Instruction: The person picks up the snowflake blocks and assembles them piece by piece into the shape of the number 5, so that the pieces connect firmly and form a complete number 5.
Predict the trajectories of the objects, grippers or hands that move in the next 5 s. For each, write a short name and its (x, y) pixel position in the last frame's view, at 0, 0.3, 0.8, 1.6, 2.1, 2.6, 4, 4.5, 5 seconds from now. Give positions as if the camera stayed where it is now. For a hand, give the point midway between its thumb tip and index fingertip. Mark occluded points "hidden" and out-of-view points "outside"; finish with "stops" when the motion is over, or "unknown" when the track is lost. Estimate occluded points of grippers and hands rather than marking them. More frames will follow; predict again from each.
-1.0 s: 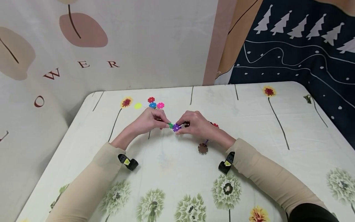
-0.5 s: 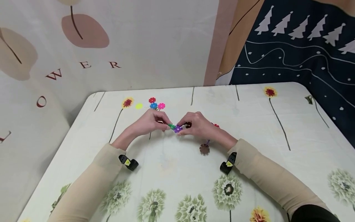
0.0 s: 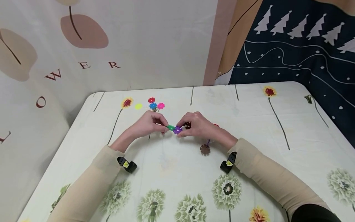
chain of multicolored snowflake blocks: (204, 134) (204, 134) (209, 127) (204, 117) stops
green snowflake block: (171, 128) (171, 128) (173, 128) (177, 130) stops
yellow snowflake block: (138, 107) (138, 107) (138, 107) (139, 107) (139, 110) (145, 123) (172, 130) stops
left hand: (163, 129) (163, 128) (165, 128) (131, 104) (135, 111) (141, 121) (166, 127) stops

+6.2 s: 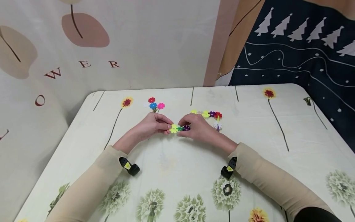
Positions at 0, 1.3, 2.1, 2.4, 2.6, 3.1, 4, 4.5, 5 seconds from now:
chain of multicolored snowflake blocks: (205, 116) (203, 114) (199, 113) stops
yellow snowflake block: (174, 129) (178, 133) stops
white snowflake block: hidden (145, 106) (147, 113) (158, 123) (164, 128) (167, 130) (170, 132) stops
left hand: (167, 126) (139, 102) (142, 113) (151, 122) (159, 128) (163, 131) stops
right hand: (172, 131) (173, 135) (173, 136) (174, 136) (173, 136) (173, 136) (172, 137) (173, 139) (172, 135)

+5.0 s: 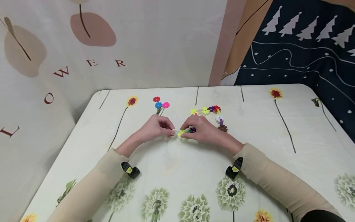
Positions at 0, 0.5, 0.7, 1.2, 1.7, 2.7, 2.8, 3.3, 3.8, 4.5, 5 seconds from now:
chain of multicolored snowflake blocks: (202, 113) (203, 113) (204, 113) (198, 112) (195, 113) stops
green snowflake block: (187, 131) (191, 132) (192, 132) (193, 134) (193, 133) (194, 131) (194, 131) (193, 129) stops
yellow snowflake block: (181, 134) (185, 137) (186, 138) (187, 138) (189, 138) (189, 137) (189, 137) (188, 136) stops
white snowflake block: (177, 132) (179, 133) (179, 133) (181, 137) (183, 137) (183, 135) (183, 135) (182, 133) stops
blue snowflake block: (159, 105) (159, 105) (159, 105) (159, 105) (159, 109) (158, 110) (157, 110) (159, 117) (170, 128) (175, 131) (176, 131)
left hand: (169, 132) (171, 134) (167, 128) (152, 103) (153, 108) (153, 111) (152, 111) (155, 116) (165, 126) (169, 128) (171, 129)

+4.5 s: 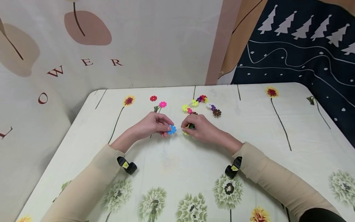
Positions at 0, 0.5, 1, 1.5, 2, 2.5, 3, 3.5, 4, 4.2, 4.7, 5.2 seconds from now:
blue snowflake block: (172, 130) (174, 131) (174, 131) (173, 130) (176, 129) (178, 129) (179, 131) stops
pink snowflake block: (163, 104) (163, 104) (163, 104) (163, 104) (163, 104) (163, 104) (163, 104) (163, 104) (164, 108) (164, 111) (164, 120) (172, 129)
left hand: (166, 128) (169, 128) (170, 129) (167, 127) (169, 127) (171, 127) (163, 118) (155, 103) (158, 108) (158, 111) (159, 118) (165, 128)

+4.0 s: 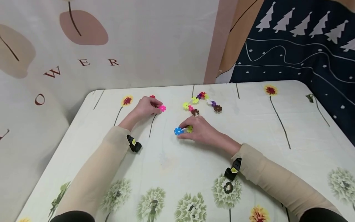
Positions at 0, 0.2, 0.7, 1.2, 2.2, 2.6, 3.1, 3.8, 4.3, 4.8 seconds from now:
pink snowflake block: (163, 108) (163, 110) (163, 120) (170, 129) (173, 131) stops
left hand: (156, 108) (157, 110) (157, 118) (164, 128) (166, 131) (166, 130) (167, 129) (154, 107) (147, 96) (147, 99)

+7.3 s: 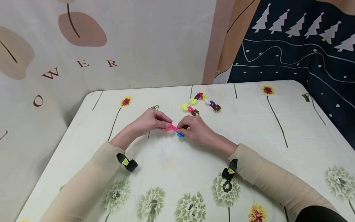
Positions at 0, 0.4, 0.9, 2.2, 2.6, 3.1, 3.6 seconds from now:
left hand: (166, 125) (167, 125) (168, 125) (162, 123) (161, 121) (170, 106) (181, 103)
right hand: (172, 131) (172, 131) (173, 132) (179, 129) (182, 129) (190, 137) (192, 140)

